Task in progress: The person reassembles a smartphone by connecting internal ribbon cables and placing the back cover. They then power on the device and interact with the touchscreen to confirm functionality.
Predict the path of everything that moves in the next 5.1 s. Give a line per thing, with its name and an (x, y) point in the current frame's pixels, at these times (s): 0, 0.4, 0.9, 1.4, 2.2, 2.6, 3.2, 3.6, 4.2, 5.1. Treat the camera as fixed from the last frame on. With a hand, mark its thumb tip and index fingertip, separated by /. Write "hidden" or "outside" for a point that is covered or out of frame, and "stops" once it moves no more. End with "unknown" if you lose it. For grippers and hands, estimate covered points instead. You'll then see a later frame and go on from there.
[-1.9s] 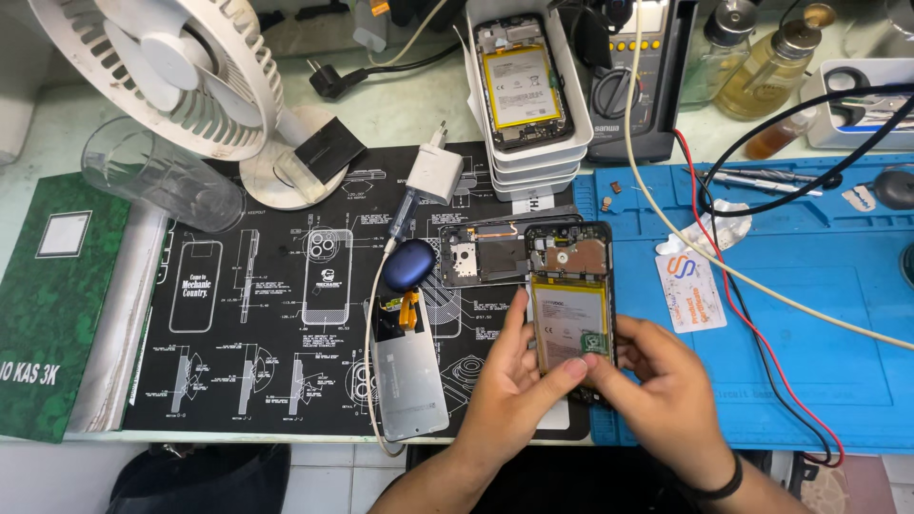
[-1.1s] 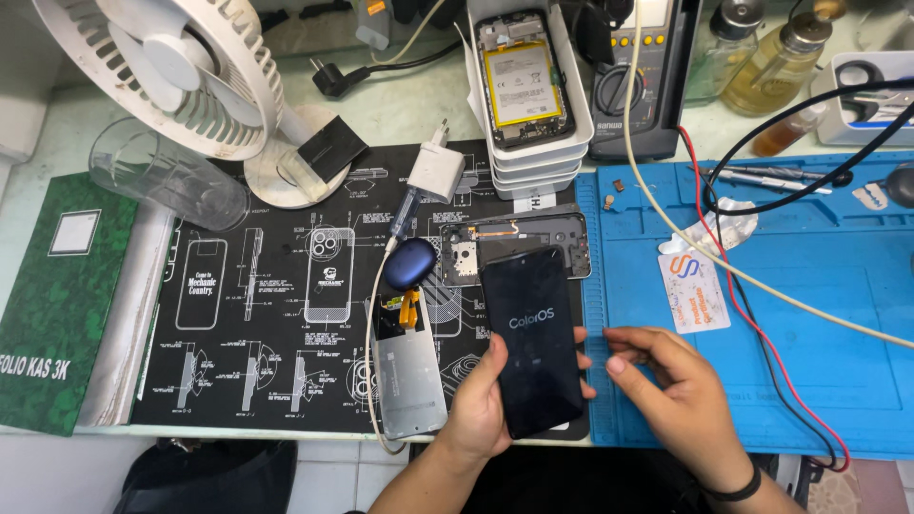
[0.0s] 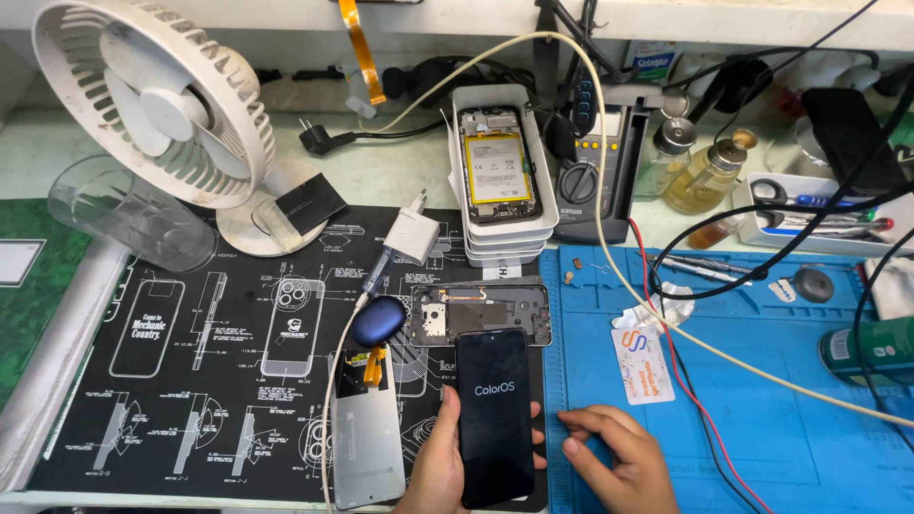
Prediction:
opened smartphone with exposed battery: (496, 417) (492, 413) (495, 398) (495, 404) (489, 455) (501, 416) (513, 411) (511, 416) (503, 423) (492, 401)
white charger with cable: (411, 234) (411, 234) (411, 234) (411, 234) (411, 234) (394, 220) (367, 198) (373, 168) (380, 179) (380, 179)
blue oval earbud case: (378, 320) (378, 320) (378, 320) (378, 320) (378, 320) (378, 320) (378, 320) (378, 320) (370, 286) (402, 231)
left hand: (445, 386)/(519, 389) (442, 385)/(523, 400) (448, 372)/(516, 369) (446, 377)/(515, 379) (440, 394)/(523, 411) (455, 380)/(527, 394) (473, 381)/(541, 408) (470, 383)/(536, 398) (458, 390)/(521, 397) (469, 394)/(513, 383)
right hand: (567, 447)/(566, 418) (563, 448)/(562, 416) (567, 429)/(565, 402) (566, 437)/(566, 410) (415, 378)/(420, 325) (402, 248)/(387, 212) (378, 216)/(365, 190) (376, 219)/(375, 199) (393, 297)/(377, 273) (492, 497)/(501, 408)

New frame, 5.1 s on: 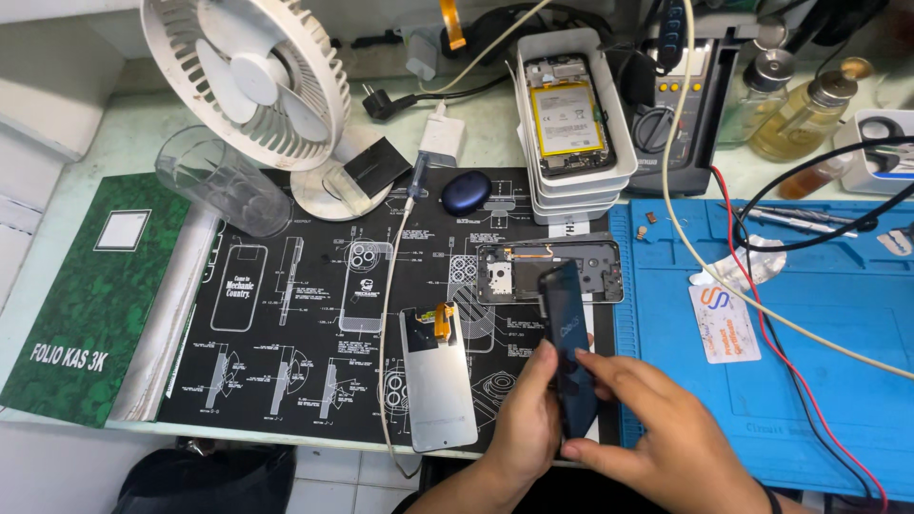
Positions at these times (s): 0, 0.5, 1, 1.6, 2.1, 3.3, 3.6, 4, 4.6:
opened smartphone with exposed battery: (570, 350) (614, 354) (630, 368) (618, 372) (624, 379) (625, 377) (628, 378) (633, 377) (638, 381)
left hand: (546, 343)/(591, 334) (596, 370)/(578, 322) (608, 386)/(593, 338) (635, 340)/(638, 332) (644, 345)/(647, 332) (643, 340)/(646, 329) (650, 345)/(653, 333) (654, 346)/(658, 334) (659, 350)/(662, 337)
right hand: (573, 443)/(580, 356) (651, 405)/(624, 365) (673, 333)/(654, 317) (652, 346)/(641, 328) (691, 358)/(683, 331) (683, 363)/(685, 340) (686, 362)/(695, 339) (688, 363)/(700, 340) (696, 362)/(704, 341)

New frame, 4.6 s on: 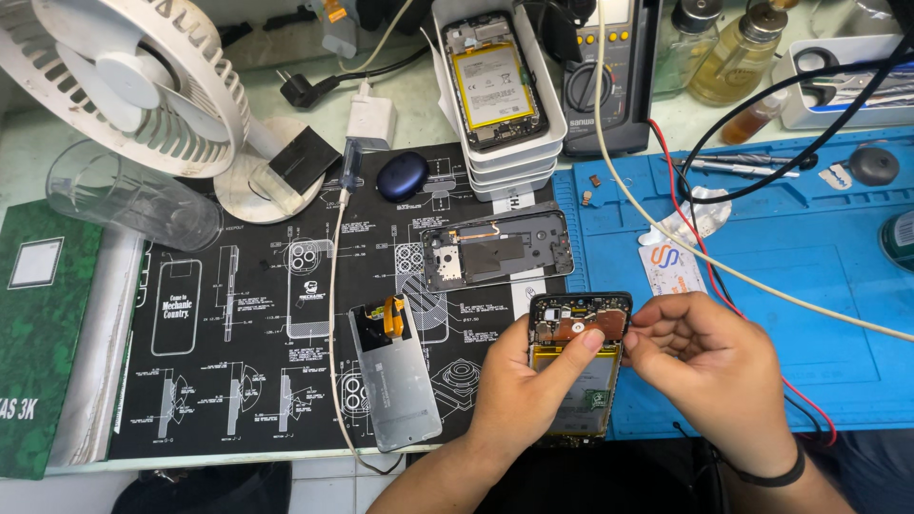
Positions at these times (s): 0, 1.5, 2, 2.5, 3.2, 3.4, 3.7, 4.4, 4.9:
opened smartphone with exposed battery: (577, 370) (559, 375) (557, 375) (565, 372) (570, 373) (573, 375) stops
left hand: (590, 340)/(595, 325) (573, 353)/(573, 334) (573, 350)/(575, 332) (581, 351)/(582, 335) (585, 355)/(585, 339) (586, 357)/(586, 344) (588, 357)/(588, 344) (594, 362)/(592, 347) (596, 366)/(591, 355)
right hand: (633, 342)/(639, 321) (615, 344)/(614, 333) (616, 343)/(614, 320) (632, 333)/(633, 304) (627, 339)/(632, 320) (630, 338)/(647, 307) (631, 340)/(641, 295) (634, 343)/(631, 315) (636, 353)/(636, 320)

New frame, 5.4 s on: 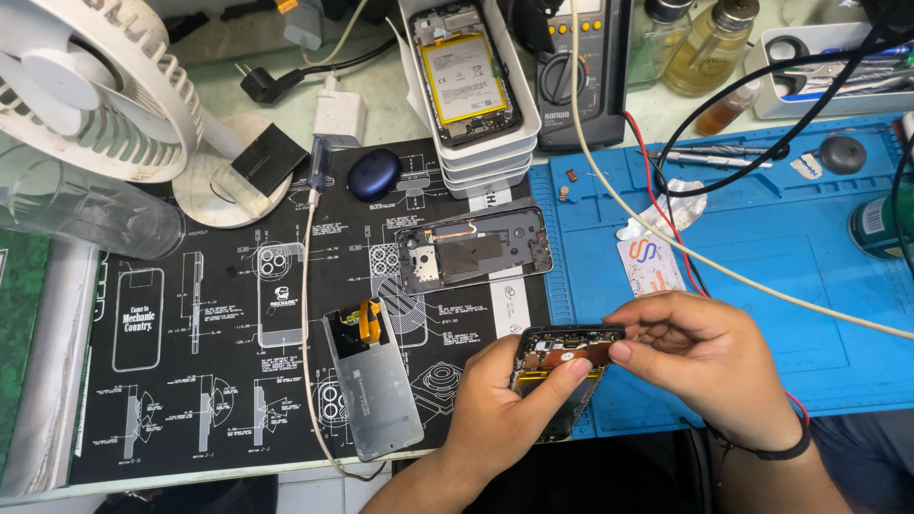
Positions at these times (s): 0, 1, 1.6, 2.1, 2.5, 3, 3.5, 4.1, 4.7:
left hand: (581, 370)/(573, 359) (561, 346)/(565, 333) (565, 346)/(573, 334) (565, 351)/(570, 340) (567, 351)/(573, 336) (565, 353)/(572, 338) (572, 360)/(578, 345) stops
right hand: (622, 353)/(617, 323) (606, 345)/(596, 311) (614, 341)/(622, 316) (607, 345)/(614, 318) (605, 340)/(617, 310) (609, 364)/(614, 311) (613, 363)/(615, 329) (616, 354)/(615, 332) (621, 351)/(634, 321)

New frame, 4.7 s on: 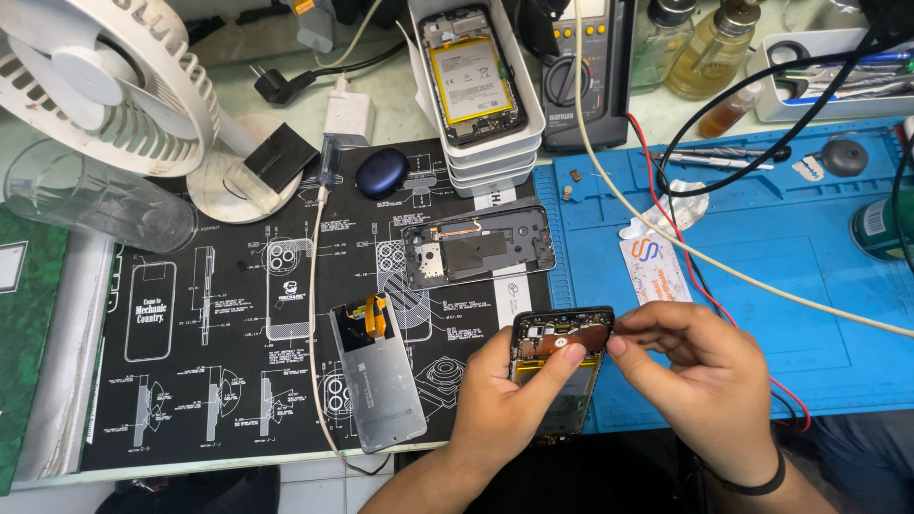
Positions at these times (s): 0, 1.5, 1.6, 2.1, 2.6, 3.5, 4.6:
right hand: (619, 347)/(632, 317) (616, 338)/(618, 309) (616, 341)/(617, 311) (625, 344)/(628, 315) (622, 345)/(623, 316) (614, 327)/(621, 305) (607, 318)/(612, 304)

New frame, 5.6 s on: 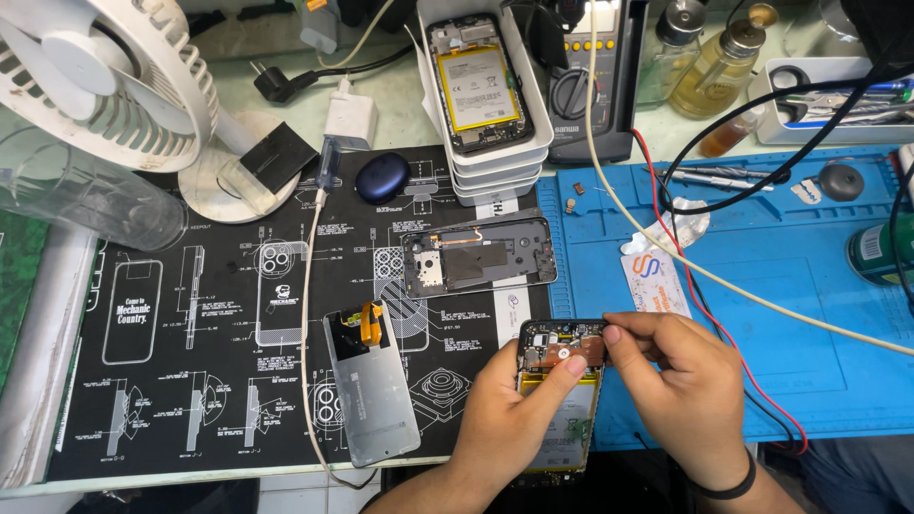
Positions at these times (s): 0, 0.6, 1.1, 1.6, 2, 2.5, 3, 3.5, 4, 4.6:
opened smartphone with exposed battery: (558, 397) (551, 400) (550, 398) (545, 396) (548, 394) (547, 392) (543, 394) stops
left hand: (574, 364)/(579, 351) (569, 362)/(575, 349) (565, 359)/(574, 348) (562, 359)/(568, 349) (563, 358)/(569, 351) (563, 355)/(567, 347) (557, 355)/(564, 350) (556, 353)/(561, 350) (554, 356)/(560, 349) (553, 360)/(556, 352)
right hand: (610, 333)/(616, 319) (603, 330)/(607, 317) (598, 328)/(602, 315) (598, 337)/(597, 317) (596, 333)/(598, 319) (596, 329)/(600, 322) (591, 326)/(595, 317) (588, 325)/(588, 318) (589, 332)/(581, 317) (584, 338)/(584, 324)

